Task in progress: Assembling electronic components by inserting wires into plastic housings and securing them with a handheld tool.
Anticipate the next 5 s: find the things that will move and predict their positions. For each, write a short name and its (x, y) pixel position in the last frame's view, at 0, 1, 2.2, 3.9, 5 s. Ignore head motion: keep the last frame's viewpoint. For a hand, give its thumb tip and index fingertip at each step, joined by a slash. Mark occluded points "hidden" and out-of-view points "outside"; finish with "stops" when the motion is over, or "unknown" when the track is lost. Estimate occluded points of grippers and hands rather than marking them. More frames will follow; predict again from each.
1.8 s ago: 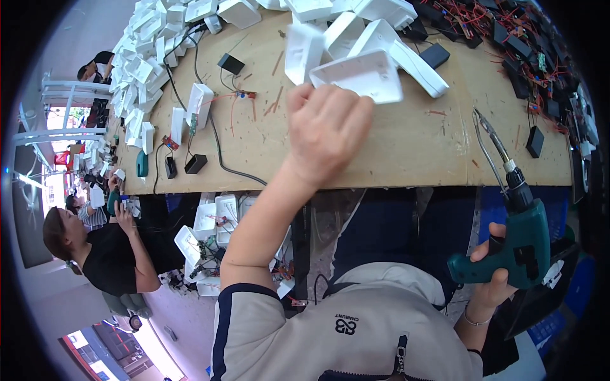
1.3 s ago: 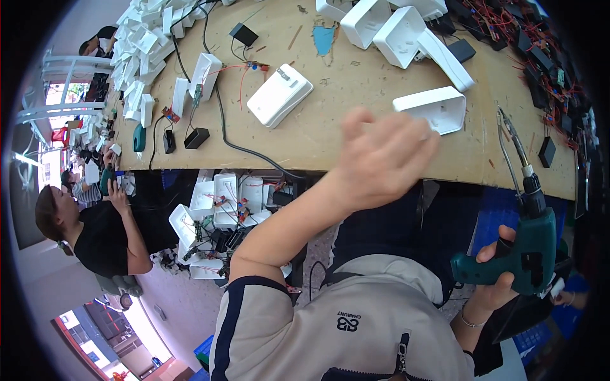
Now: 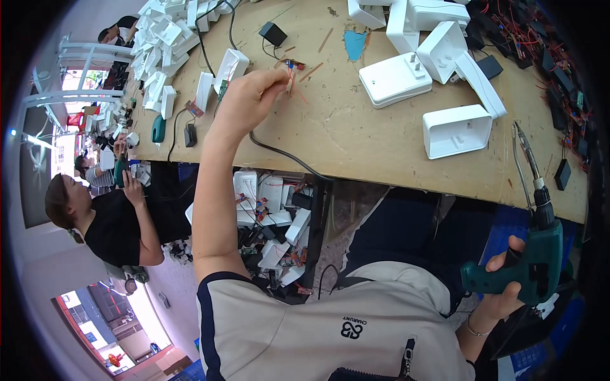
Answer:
green soldering gun: (539, 262) (544, 237) (543, 228) (525, 240) (526, 238)
open white plastic housing: (457, 131) (457, 131) (457, 131) (467, 123) (467, 120)
black capacitor with wired circuit board: (274, 34) (424, 166) (352, 143) (347, 148) (347, 149)
left hand: (280, 88)/(288, 76) (428, 152)/(438, 142) (446, 156)/(457, 147) (454, 133)/(451, 130) (454, 139)/(451, 135)
right hand: (516, 287)/(532, 237) (539, 278)/(530, 204) (542, 265)/(528, 198) (509, 270)/(510, 226) (506, 265)/(509, 229)

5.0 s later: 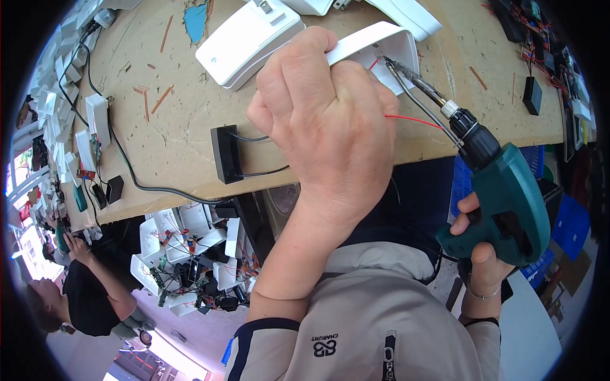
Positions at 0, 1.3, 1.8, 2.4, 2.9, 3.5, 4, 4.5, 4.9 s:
green soldering gun: (508, 202) (512, 198) (512, 200) (512, 200) (515, 207) (542, 234) (542, 241) (537, 240) (529, 236)
open white plastic housing: (376, 55) (380, 58) (379, 58) (379, 58) (379, 59) (378, 61) (365, 62) stops
left hand: (364, 88)/(356, 85) (366, 90)/(360, 91) (365, 86)/(361, 85) (366, 89)/(360, 89) (368, 86)/(359, 85) (375, 100)/(366, 92) (397, 127)/(404, 117) (394, 114)/(401, 106) (372, 94)/(373, 90)
right hand: (485, 255)/(479, 185) (482, 255)/(490, 179) (482, 257)/(497, 172) (482, 255)/(496, 172) (486, 263)/(498, 179) (508, 283)/(522, 202) (512, 292)/(519, 206) (509, 286)/(518, 208) (501, 287)/(501, 207)

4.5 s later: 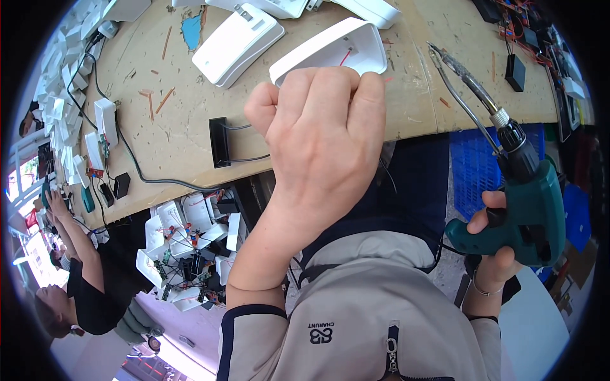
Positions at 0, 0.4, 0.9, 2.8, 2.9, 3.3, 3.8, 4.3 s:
green soldering gun: (531, 211) (521, 207) (501, 199) (487, 168) (487, 168) (486, 171) stops
open white plastic housing: (330, 52) (330, 52) (339, 53) stops
left hand: (365, 96)/(368, 86) (343, 80)/(341, 75) (331, 63)/(328, 58) stops
right hand: (504, 261)/(508, 182) (495, 261)/(490, 183) (469, 256)/(471, 177) (448, 229)/(459, 166) (449, 229)/(458, 168) (445, 228)/(454, 166) (444, 240)/(465, 155) (444, 239)/(465, 153)

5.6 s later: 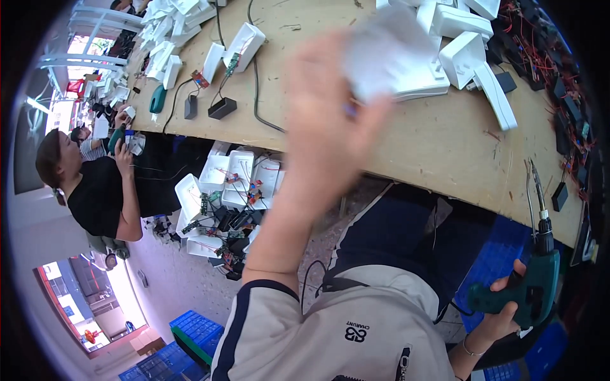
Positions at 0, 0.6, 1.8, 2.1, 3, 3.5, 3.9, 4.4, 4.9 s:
green soldering gun: (537, 286) (542, 282) (541, 281) (540, 284) (545, 312) (558, 278) (569, 259) (563, 259) (557, 238)
open white plastic housing: (386, 52) (220, 52) stops
black capacitor with wired circuit board: (351, 109) (202, 102) stops
black capacitor with wired circuit board: (559, 196) (559, 196) (559, 196) (559, 196) (552, 183) (524, 69) (566, 98) (509, 16) (401, 89)
left hand: (381, 96)/(345, 32) (289, 10)/outside (441, 137)/(434, 102) (449, 147)/(449, 103) (567, 159)/(559, 160) unknown
right hand: (510, 305)/(533, 267) (522, 304)/(540, 265) (525, 302)/(540, 262) (521, 307)/(536, 266) (535, 326)/(548, 297) (548, 300)/(555, 255) (563, 286)/(565, 234) (557, 282)/(559, 234) (552, 270)/(548, 215)

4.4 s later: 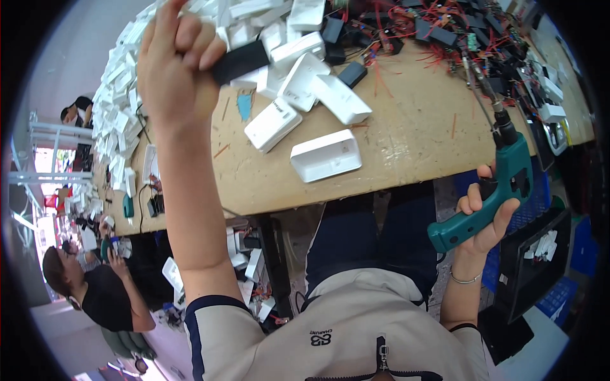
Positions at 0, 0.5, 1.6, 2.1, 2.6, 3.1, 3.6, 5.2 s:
green soldering gun: (511, 176) (482, 166) (410, 168) (447, 169) (450, 260) (433, 271) (442, 269) (436, 243)
open white plastic housing: (326, 156) (326, 156) (326, 156) (326, 156) (338, 151) (333, 152) (340, 153) (352, 143)
black capacitor with wired circuit board: (239, 62) (262, 143) (242, 186) (245, 185) (248, 186) (248, 187) (248, 188) (263, 189)
left hand: (164, 10)/outside (225, 139)/(214, 117) (330, 185)/(334, 176) (330, 183)/(330, 179) (335, 159)/(330, 155) (331, 162)/(328, 159) (340, 179)/(338, 174) (348, 152)/(346, 152)
right hand: (516, 203)/(492, 157) (492, 199)/(462, 152) (425, 204)/(386, 156) (453, 203)/(422, 151) (424, 293)/(433, 242) (397, 304)/(411, 254) (409, 307)/(420, 252) (402, 281)/(423, 233)

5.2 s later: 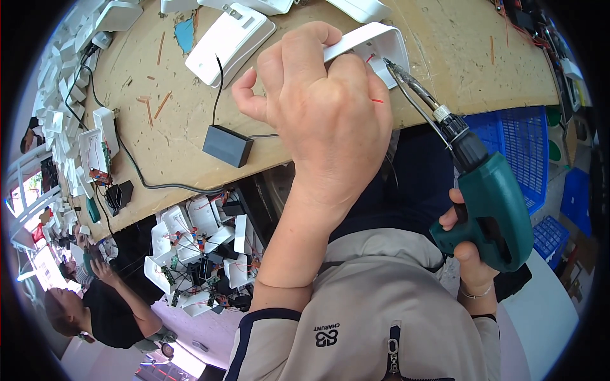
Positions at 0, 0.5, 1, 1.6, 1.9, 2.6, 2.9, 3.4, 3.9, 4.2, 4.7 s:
green soldering gun: (494, 208) (498, 192) (501, 186) (503, 185) (504, 188) (505, 190) (518, 208) (535, 213) (534, 210) (537, 198) hidden
open white plastic housing: (370, 53) (370, 53) (371, 54) (371, 54) (372, 55) (371, 55) (370, 55) (361, 66) (351, 74) stops
right hand: (456, 264)/(468, 188) (458, 249)/(474, 183) (460, 245)/(476, 185) (463, 246)/(477, 177) (471, 244)/(482, 174) (475, 244)/(486, 172) (485, 262)/(494, 184) (503, 268)/(513, 177) (503, 265)/(512, 174) (510, 254)/(512, 165) unknown

